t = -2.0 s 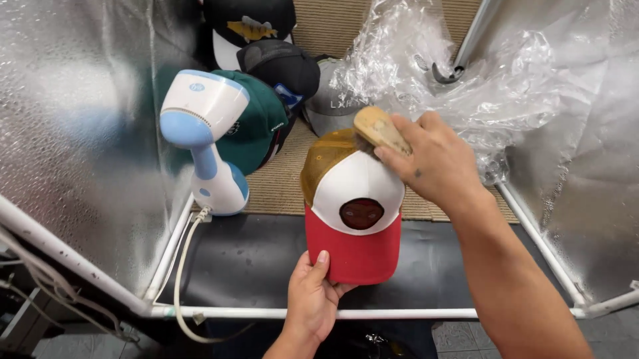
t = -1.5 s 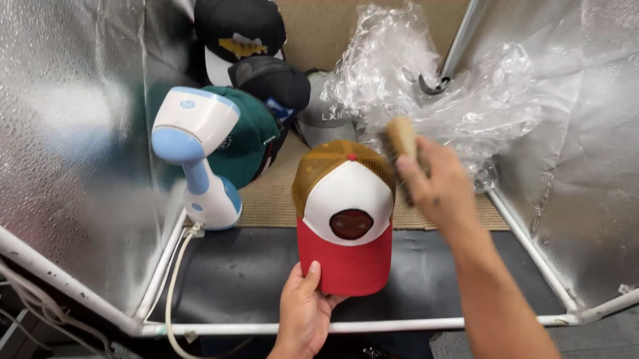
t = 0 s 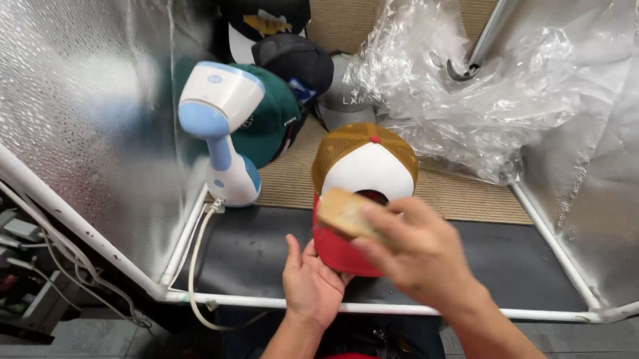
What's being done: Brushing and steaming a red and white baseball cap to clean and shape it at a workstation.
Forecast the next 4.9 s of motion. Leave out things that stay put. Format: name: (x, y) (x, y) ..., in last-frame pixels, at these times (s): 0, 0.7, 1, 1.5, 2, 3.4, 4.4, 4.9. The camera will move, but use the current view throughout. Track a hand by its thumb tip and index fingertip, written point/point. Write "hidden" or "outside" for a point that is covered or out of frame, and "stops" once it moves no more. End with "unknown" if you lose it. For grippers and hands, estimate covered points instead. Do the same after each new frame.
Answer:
wooden bristle brush: (356, 217) (358, 282) (382, 213) (385, 143) (402, 161) (393, 159) (410, 147) (425, 209)
left hand: (289, 235)/(332, 224) (264, 242)/(311, 226) (327, 241)/(330, 223) (332, 246)/(336, 229) (331, 245)/(337, 230) (336, 248)/(343, 237) (336, 251)/(340, 243) (337, 252)/(339, 242)
right hand: (361, 241)/(368, 213) (365, 305)/(356, 277) (394, 242)/(396, 205) (386, 158)/(391, 141) (415, 168)/(414, 148) (400, 177)/(403, 155) (427, 142)/(420, 128) (436, 199)/(430, 200)

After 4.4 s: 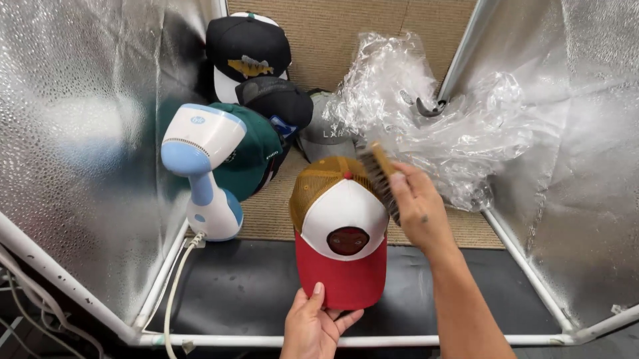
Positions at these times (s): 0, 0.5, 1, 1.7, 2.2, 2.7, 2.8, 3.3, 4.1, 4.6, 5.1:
wooden bristle brush: (383, 181) (402, 238) (393, 200) (390, 188) (359, 160) (354, 154) (362, 164) (402, 214) (364, 175) (289, 153) (285, 172)
left hand: (318, 283)/(322, 275) (318, 285)/(320, 274) (316, 284)/(318, 272) (314, 285)/(316, 273) (315, 284)/(317, 273) (314, 286)/(316, 275) (315, 284)/(317, 273) (312, 283)/(277, 258) (354, 199)/(372, 165) (294, 159)/(291, 144) (295, 167)/(285, 176)
right hand: (398, 176)/(392, 162) (411, 229)/(407, 229) (381, 177)/(376, 186) (367, 172)/(376, 187) (353, 157)/(361, 166) (358, 147)/(352, 154) (368, 169)/(377, 184) (405, 207)/(412, 208) (345, 229)/(355, 208) (337, 232)/(350, 208) (338, 231)/(351, 208)

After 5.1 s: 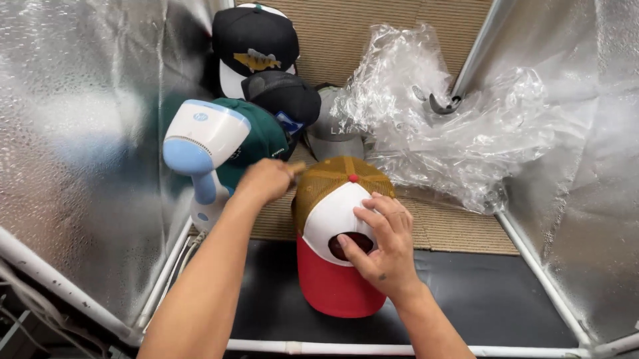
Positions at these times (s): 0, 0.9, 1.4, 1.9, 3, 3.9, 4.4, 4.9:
wooden bristle brush: (290, 173) (305, 175) (292, 200) (283, 228) (286, 177) (277, 203) (361, 148) (365, 146)
left hand: (299, 168)/(289, 177) (307, 189)/(308, 170) (292, 212)/(283, 195) (284, 227)/(278, 225) (286, 192)/(276, 172) (275, 212)/(270, 198) (351, 231)/(323, 196) (370, 243)/(360, 209)
right hand: (343, 237)/(357, 214) (341, 242)/(356, 214) (345, 242)/(358, 216) (343, 243)/(359, 217) (332, 253)/(367, 212) (346, 241)/(370, 215) (368, 162)/(368, 147) (366, 140)/(367, 147)

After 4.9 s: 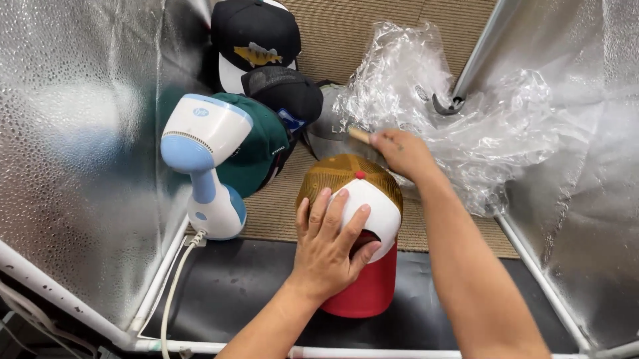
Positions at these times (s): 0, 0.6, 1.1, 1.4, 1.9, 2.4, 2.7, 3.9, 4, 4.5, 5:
wooden bristle brush: (370, 144) (354, 159) (338, 175) (360, 156) (386, 162) (410, 209) (386, 215) (325, 301) (378, 294) (435, 234) (453, 230)
left hand: (378, 244)/(368, 208) (377, 250)/(367, 214) (377, 249)/(367, 214) (376, 248)/(367, 212) (379, 253)/(369, 211) (353, 242)/(344, 208) (327, 215)/(334, 195) (319, 209)/(328, 198) (322, 215)/(330, 201) (325, 214)/(327, 194) (326, 210)/(296, 181)
right hand: (372, 138)/(372, 145) (376, 157)/(381, 171) (350, 174)/(336, 165) (357, 152)/(362, 164) (390, 155)/(387, 158) (417, 204)/(410, 196) (411, 221)/(415, 200) (329, 325)/(326, 301) (389, 323)/(382, 293) (450, 227)/(454, 233) (406, 218)/(410, 203)

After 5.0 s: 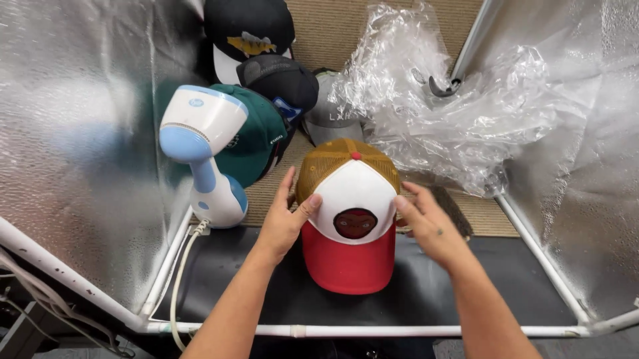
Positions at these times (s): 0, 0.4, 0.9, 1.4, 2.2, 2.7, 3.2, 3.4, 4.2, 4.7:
red, white and brown mesh cap: (348, 214) (376, 197) (362, 195) (363, 178) (364, 181) (367, 184) (362, 183) (356, 183) stops
white and blue handheld steamer: (203, 164) (203, 164) (203, 164) (203, 164) (203, 164) (203, 164) (203, 164) (203, 164) (249, 152) (263, 110)
left hand: (321, 193)/(292, 167) (355, 232)/(331, 210) (342, 237)/(323, 241) (340, 169)/(321, 144) (339, 166)/(328, 146) (338, 169)/(330, 150) (322, 161)/(312, 148) (240, 176)/(206, 176) (259, 147)/(243, 127) (291, 121)/(286, 110)
right hand: (400, 199)/(406, 185) (407, 147)/(393, 146) (388, 142)/(359, 155) (391, 133)/(377, 136) (392, 143)/(381, 145) (390, 155)/(377, 145) (386, 153)/(371, 143) (379, 148)/(369, 142) (370, 173)/(386, 150) (373, 162)/(388, 153)

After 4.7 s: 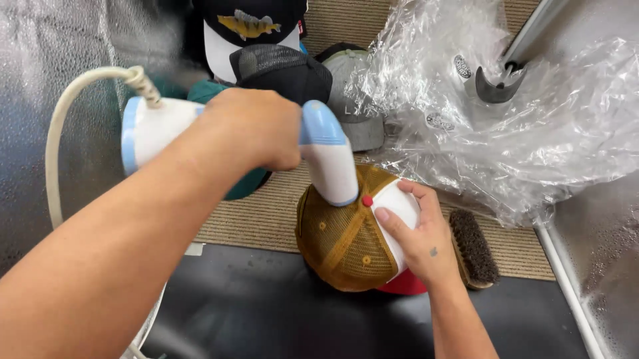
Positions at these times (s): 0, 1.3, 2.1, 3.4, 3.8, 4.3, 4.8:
white and blue handheld steamer: (250, 138) (298, 111) (284, 107) (239, 122) (340, 101) (223, 150) (221, 209)
left hand: (283, 157)/(281, 131) (330, 137)/(331, 125) (311, 133)/(311, 114) (281, 139)/(274, 138) (369, 131)/(363, 115) (256, 157)/(258, 138) (258, 209)/(271, 198)
right hand: (384, 208)/(406, 186) (378, 215)/(404, 179) (377, 214)/(402, 180) (378, 216)/(405, 182) (379, 216)/(407, 186) (371, 203)/(402, 176) (377, 183)/(384, 174)

